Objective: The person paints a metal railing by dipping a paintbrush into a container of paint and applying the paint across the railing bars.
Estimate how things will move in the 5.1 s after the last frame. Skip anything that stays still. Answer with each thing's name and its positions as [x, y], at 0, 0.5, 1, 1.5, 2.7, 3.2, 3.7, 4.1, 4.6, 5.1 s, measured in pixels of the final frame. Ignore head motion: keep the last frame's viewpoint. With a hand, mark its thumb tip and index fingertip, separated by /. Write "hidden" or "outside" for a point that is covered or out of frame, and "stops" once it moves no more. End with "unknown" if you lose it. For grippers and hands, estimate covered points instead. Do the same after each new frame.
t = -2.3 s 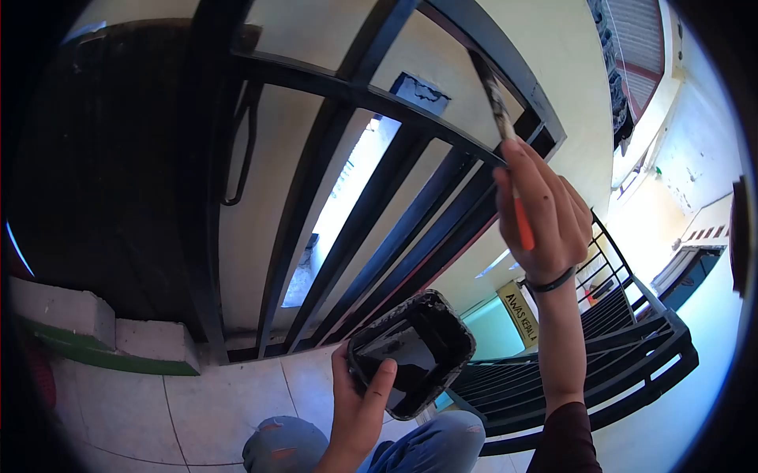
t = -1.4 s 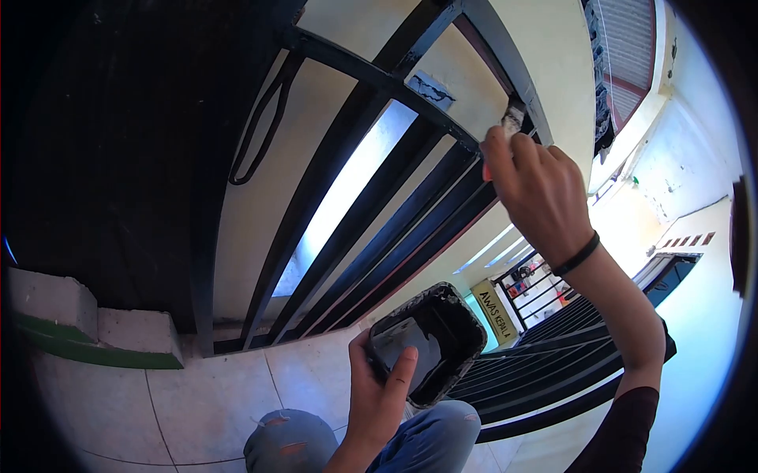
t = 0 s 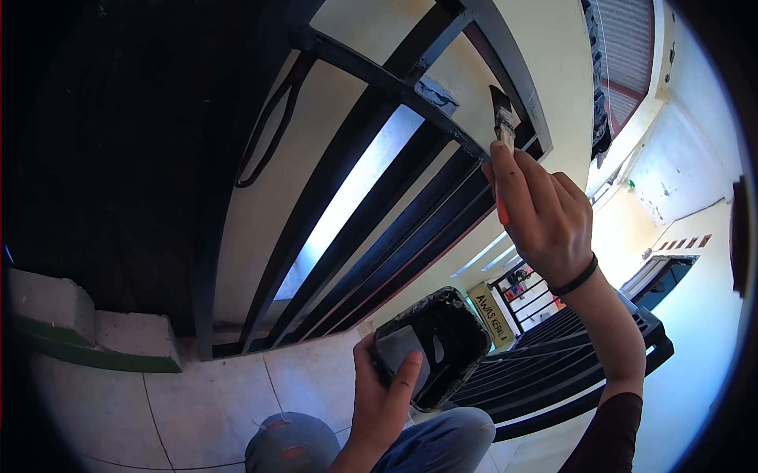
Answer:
orange-handled paintbrush: [505, 148] [519, 121] [532, 111] [523, 141] [555, 193] [538, 173] [530, 158] [522, 155] [516, 150] [526, 156]
black plastic paint container: [430, 348] [433, 347] [434, 344] [433, 343] [404, 337] stops
left hand: [413, 351]/[385, 333] [414, 351]/[387, 332] [417, 347]/[391, 331] [419, 348]/[391, 333] [383, 345]/[359, 326] [382, 344]/[359, 324] stops
right hand: [491, 169]/[498, 142] [505, 149]/[517, 120] [511, 144]/[531, 113] [507, 161]/[520, 139] [558, 205]/[562, 189] [522, 182]/[540, 171] [514, 169]/[527, 155] [503, 164]/[520, 148] [501, 172]/[510, 154] [510, 174]/[521, 158]

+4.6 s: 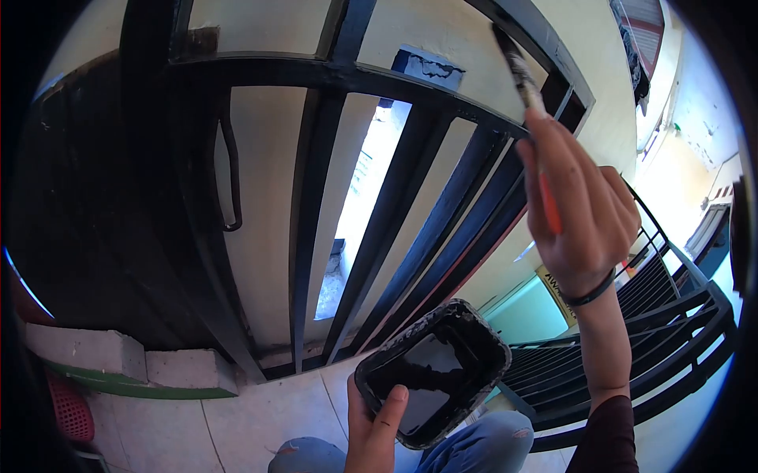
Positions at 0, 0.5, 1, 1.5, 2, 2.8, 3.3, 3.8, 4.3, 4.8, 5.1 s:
orange-handled paintbrush: [535, 112] [553, 118] [567, 130] [574, 138] [578, 140] [562, 129] [546, 97] [531, 80] [571, 129] [596, 135] [587, 107]
black plastic paint container: [432, 372] [428, 375] [430, 376] [423, 374] [420, 375] [421, 378] [413, 385] [418, 385] [430, 381] [430, 380] [435, 377]
left hand: [404, 387]/[384, 352] [399, 387]/[382, 355] [400, 390]/[384, 355] [394, 388]/[381, 359] [393, 390]/[377, 354] [395, 392]/[381, 361] [386, 398]/[379, 370] [391, 397]/[376, 365] [402, 392]/[385, 363] [394, 388]/[378, 356] [398, 390]/[380, 359]
right hand: [523, 149]/[527, 120] [538, 149]/[546, 123] [551, 164]/[558, 132] [568, 176]/[565, 142] [571, 170]/[570, 133] [552, 163]/[552, 128] [536, 153]/[538, 107] [528, 126]/[519, 78] [571, 175]/[590, 133] [593, 160]/[603, 134] [599, 159]/[611, 113]

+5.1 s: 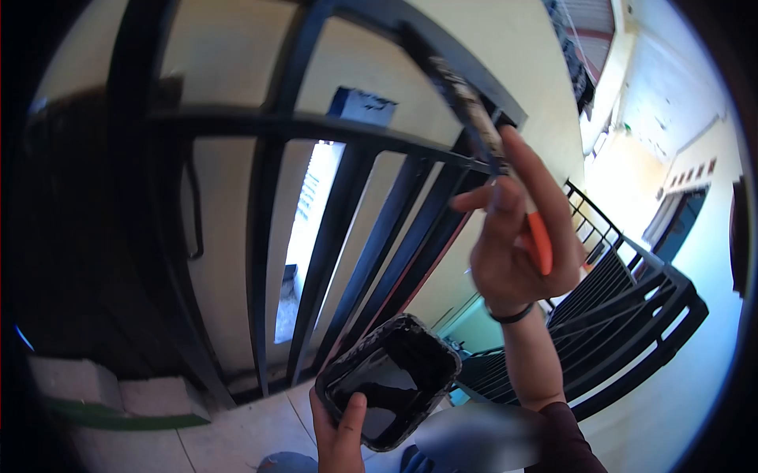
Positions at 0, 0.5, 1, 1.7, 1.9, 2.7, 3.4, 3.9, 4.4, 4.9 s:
orange-handled paintbrush: [488, 140] [547, 162] [560, 159] [582, 120] [579, 94] [503, 166] [471, 114] [450, 123] [445, 126] [426, 121]
black plastic paint container: [388, 381] [383, 374] [385, 371] [381, 368] [379, 368] [378, 377] [342, 409] [352, 410] stops
left hand: [356, 394]/[337, 369] [346, 388]/[335, 367] [349, 386]/[339, 370] [349, 383]/[337, 367] [348, 384]/[336, 370] [342, 397]/[328, 376] [300, 447]/[300, 429] [313, 444]/[309, 426] [314, 446]/[297, 424] [318, 449]/[298, 420]
right hand: [497, 183]/[512, 140] [559, 178]/[558, 160] [569, 170]/[565, 157] [593, 123]/[584, 116] [588, 98]/[575, 77] [507, 186]/[513, 163] [478, 120]/[460, 107] [444, 143]/[447, 119] [423, 152]/[443, 113] [408, 150]/[421, 106]

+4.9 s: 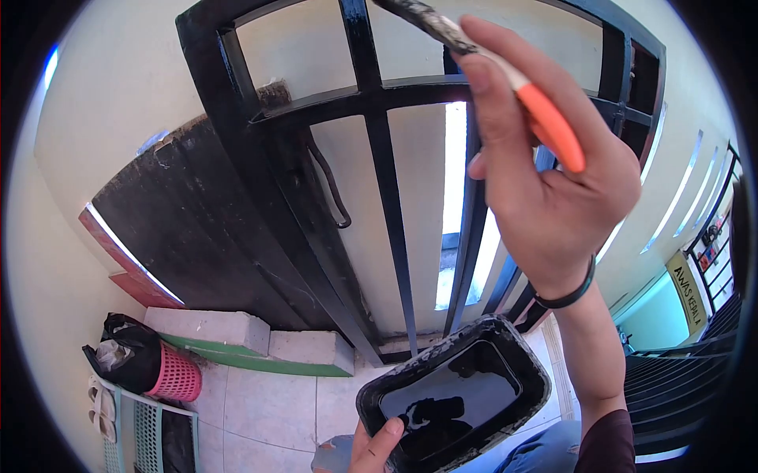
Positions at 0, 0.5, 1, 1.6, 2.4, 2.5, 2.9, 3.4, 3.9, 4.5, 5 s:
orange-handled paintbrush: [476, 53] [533, 55] [563, 101] [503, 67] [629, 105] [611, 90] [623, 126] [603, 108] [596, 88] [593, 80] [602, 86]
black plastic paint container: [454, 395] [458, 397] [451, 390] [447, 371] [475, 367] [477, 360] [481, 347] [476, 357] [470, 368] stops
left hand: [397, 417]/[403, 386] [399, 418]/[406, 389] [399, 411]/[403, 382] [397, 393]/[402, 370] [438, 380]/[434, 358] [444, 376]/[440, 352] [455, 370]/[449, 348] unknown
right hand: [469, 93]/[461, 38] [528, 87]/[528, 36] [574, 141]/[577, 95] [522, 100]/[521, 42] [651, 140]/[656, 112] [635, 131]/[641, 99] [632, 188]/[659, 144] [619, 149]/[593, 100] [612, 126]/[584, 81] [609, 119]/[582, 76] [616, 121]/[592, 79]

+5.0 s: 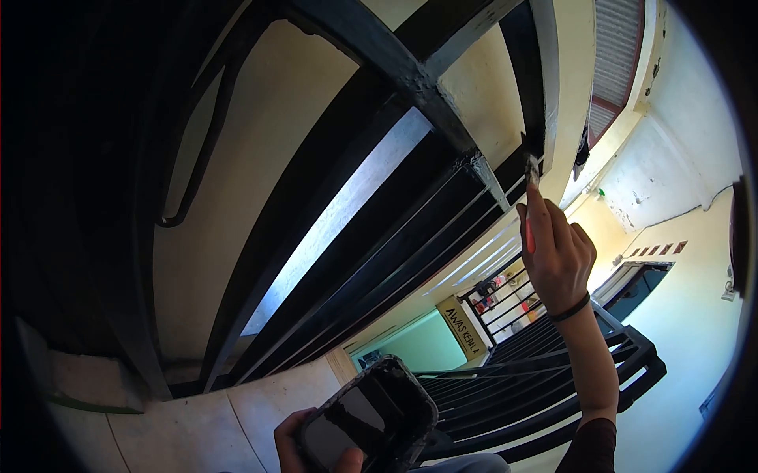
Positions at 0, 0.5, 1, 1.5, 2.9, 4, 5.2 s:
orange-handled paintbrush: [531, 189] [536, 183] [527, 215] [551, 205] [579, 225] [492, 353] [574, 177]
black plastic paint container: [367, 421] [368, 417] [375, 410] hidden [385, 410] [379, 392] [300, 420]
right hand: [520, 214]/[532, 183] [523, 213]/[537, 185] [517, 235]/[531, 210] [542, 232]/[548, 202] [564, 262]/[586, 238] [521, 366]/[496, 352] [578, 189]/[569, 168]

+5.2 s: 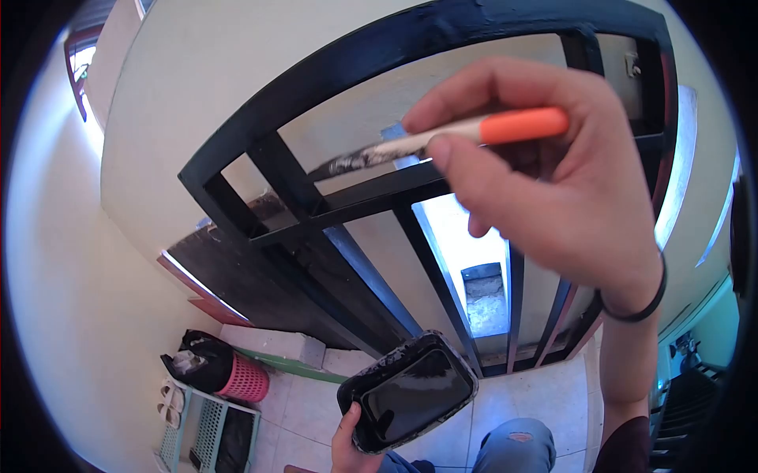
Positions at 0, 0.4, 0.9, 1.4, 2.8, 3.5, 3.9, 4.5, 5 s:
orange-handled paintbrush: [432, 142] [444, 332] [395, 274] [415, 380] [443, 371] [459, 226] [375, 173] [371, 143] [353, 153]
right hand: [446, 159]/[429, 130] [477, 346]/[472, 318] [427, 303]/[430, 265] [434, 396]/[417, 381] [463, 365]/[453, 362] [531, 242]/[484, 202] [389, 180]/[371, 165] [379, 159]/[371, 145] [376, 174]/[372, 164]

